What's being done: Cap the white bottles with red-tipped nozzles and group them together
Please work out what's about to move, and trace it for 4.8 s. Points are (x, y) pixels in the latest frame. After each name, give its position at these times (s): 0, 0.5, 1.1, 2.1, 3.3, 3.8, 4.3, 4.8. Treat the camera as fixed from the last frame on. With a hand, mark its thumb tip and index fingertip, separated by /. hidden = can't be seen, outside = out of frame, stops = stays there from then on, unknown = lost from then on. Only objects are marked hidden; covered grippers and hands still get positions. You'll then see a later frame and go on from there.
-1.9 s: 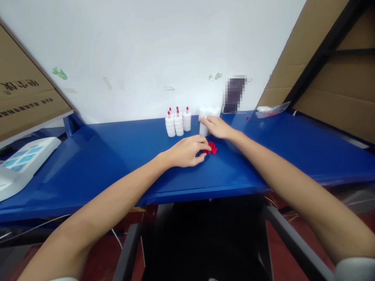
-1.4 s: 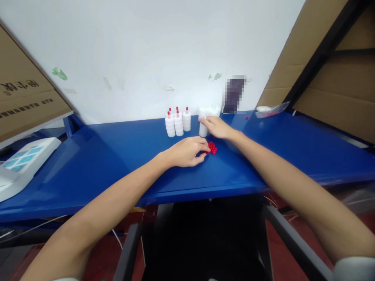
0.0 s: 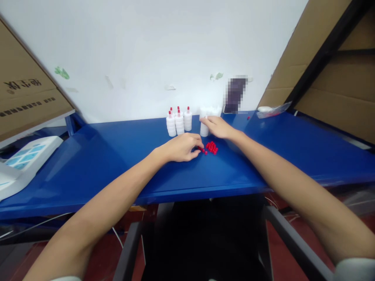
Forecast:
white nozzle cap: hidden hidden hidden hidden hidden (202, 121) (200, 129) (195, 129)
left hand: (198, 151)/(204, 153) (200, 152)/(205, 154) (209, 159)/(199, 151) (211, 157)/(201, 156) (205, 145)/(192, 152) (210, 153)/(197, 156) (196, 135)/(188, 143) (192, 132)/(187, 138)
right hand: (199, 118)/(208, 128) (199, 118)/(208, 128) (199, 118)/(207, 128) (198, 118)/(206, 128) (199, 118)/(206, 128) (197, 120)/(201, 127) (196, 131)/(194, 132) (190, 130)/(191, 134)

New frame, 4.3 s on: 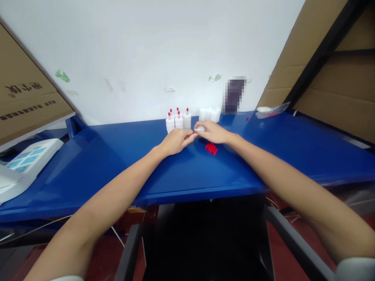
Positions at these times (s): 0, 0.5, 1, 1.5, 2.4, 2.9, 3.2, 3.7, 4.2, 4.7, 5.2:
white nozzle cap: (200, 130) (194, 130) (198, 126) (201, 123) (194, 131) (198, 134) (192, 134) stops
small red tip: (193, 132) (189, 131) (193, 127) (197, 123) (189, 128) (191, 129) (192, 129) (192, 129) hidden hidden hidden
left hand: (196, 136)/(188, 144) (192, 133)/(187, 139) (191, 136)/(188, 141) (195, 140)/(185, 147) (195, 141)/(186, 148) (196, 141)/(185, 148) (196, 140)/(187, 147) (196, 137)/(187, 145) (195, 136)/(194, 137) (195, 138)/(193, 140) (195, 138)/(191, 143)
right hand: (195, 133)/(194, 134) (189, 132)/(191, 135) (189, 132)/(193, 137) (196, 126)/(198, 128) (194, 134)/(195, 130) (196, 129)/(199, 130) (202, 132)/(199, 135) (198, 128)/(202, 134) (193, 132)/(199, 140) (195, 135)/(201, 141) (192, 138)/(200, 143)

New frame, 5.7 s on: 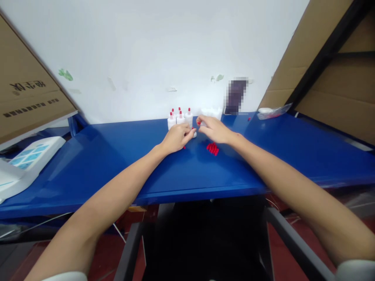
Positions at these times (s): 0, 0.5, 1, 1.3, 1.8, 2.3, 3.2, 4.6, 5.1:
white nozzle cap: (203, 123) (200, 120) (194, 129) (192, 129) (195, 130) hidden hidden hidden (195, 131)
small red tip: (199, 123) (204, 114) (191, 123) (191, 123) (194, 125) hidden hidden hidden (194, 125)
left hand: (196, 130)/(186, 141) (194, 128)/(186, 139) (192, 127)/(187, 136) (194, 131)/(185, 139) (197, 132)/(191, 137) (195, 134)/(196, 131) (197, 136)/(192, 138) (197, 135)/(194, 136) (196, 132)/(189, 139)
right hand: (199, 128)/(198, 128) (196, 122)/(198, 120) (191, 132)/(193, 127) (192, 131)/(192, 128) (197, 121)/(197, 128) (192, 133)/(197, 133) (197, 132)/(197, 134) (193, 134)/(196, 135) (204, 121)/(207, 130)

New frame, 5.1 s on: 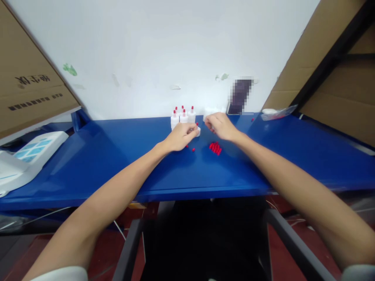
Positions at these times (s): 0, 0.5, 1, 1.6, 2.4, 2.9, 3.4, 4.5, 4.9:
white nozzle cap: hidden (206, 118) (205, 119) (199, 122) (196, 125) stops
small red tip: hidden (207, 113) (205, 113) (197, 117) (196, 120) stops
left hand: (199, 130)/(192, 138) (194, 140)/(187, 144) (187, 145)/(189, 148) (189, 146)/(190, 148) (187, 146)/(190, 146) (188, 145)/(191, 146) (184, 143)/(192, 144) (194, 152)/(198, 152) (198, 141)/(198, 140)
right hand: (207, 120)/(210, 129) (203, 119)/(201, 119) (202, 123)/(201, 120) (195, 127)/(194, 120) (195, 129)/(194, 123) (199, 122)/(204, 119) (203, 125)/(206, 126) (201, 122)/(199, 131) (204, 123)/(204, 134)

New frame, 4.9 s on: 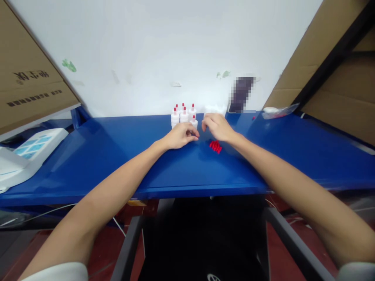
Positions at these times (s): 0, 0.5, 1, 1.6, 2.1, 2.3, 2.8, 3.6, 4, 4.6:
small red tip: hidden hidden hidden hidden hidden hidden hidden (198, 114) (197, 106) (194, 110)
left hand: (198, 139)/(199, 138) (197, 130)/(201, 130) (197, 132)/(203, 132) (196, 133)/(203, 132) (200, 133)/(203, 129) (202, 141)/(201, 141) (202, 143)/(202, 145) (204, 145)/(203, 146) stops
right hand: (204, 121)/(205, 132) (197, 133)/(195, 126) (197, 131)/(197, 132) (197, 130)/(197, 131) (207, 119)/(207, 123) (208, 118)/(208, 121) (206, 126)/(207, 123) (203, 117)/(197, 119) (199, 122)/(192, 110) (197, 124)/(189, 113)

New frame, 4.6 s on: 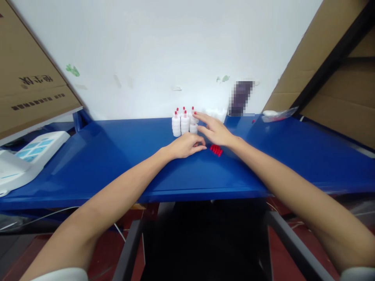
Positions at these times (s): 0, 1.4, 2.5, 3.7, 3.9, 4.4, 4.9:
white nozzle cap: hidden (208, 116) (205, 118) (199, 128) (200, 129) (196, 125) (197, 124)
small red tip: hidden (200, 137) hidden hidden hidden (191, 122) (197, 116)
left hand: (206, 148)/(204, 150) (202, 138)/(203, 136) (201, 135)/(206, 133) (201, 124)/(202, 130) (206, 128)/(203, 125) (200, 123)/(194, 130) (201, 123)/(192, 133)
right hand: (198, 127)/(190, 117) (203, 115)/(202, 116) (207, 120)/(198, 119) (201, 131)/(196, 126) (200, 130)/(194, 126) (196, 126)/(198, 128) (196, 126)/(202, 133)

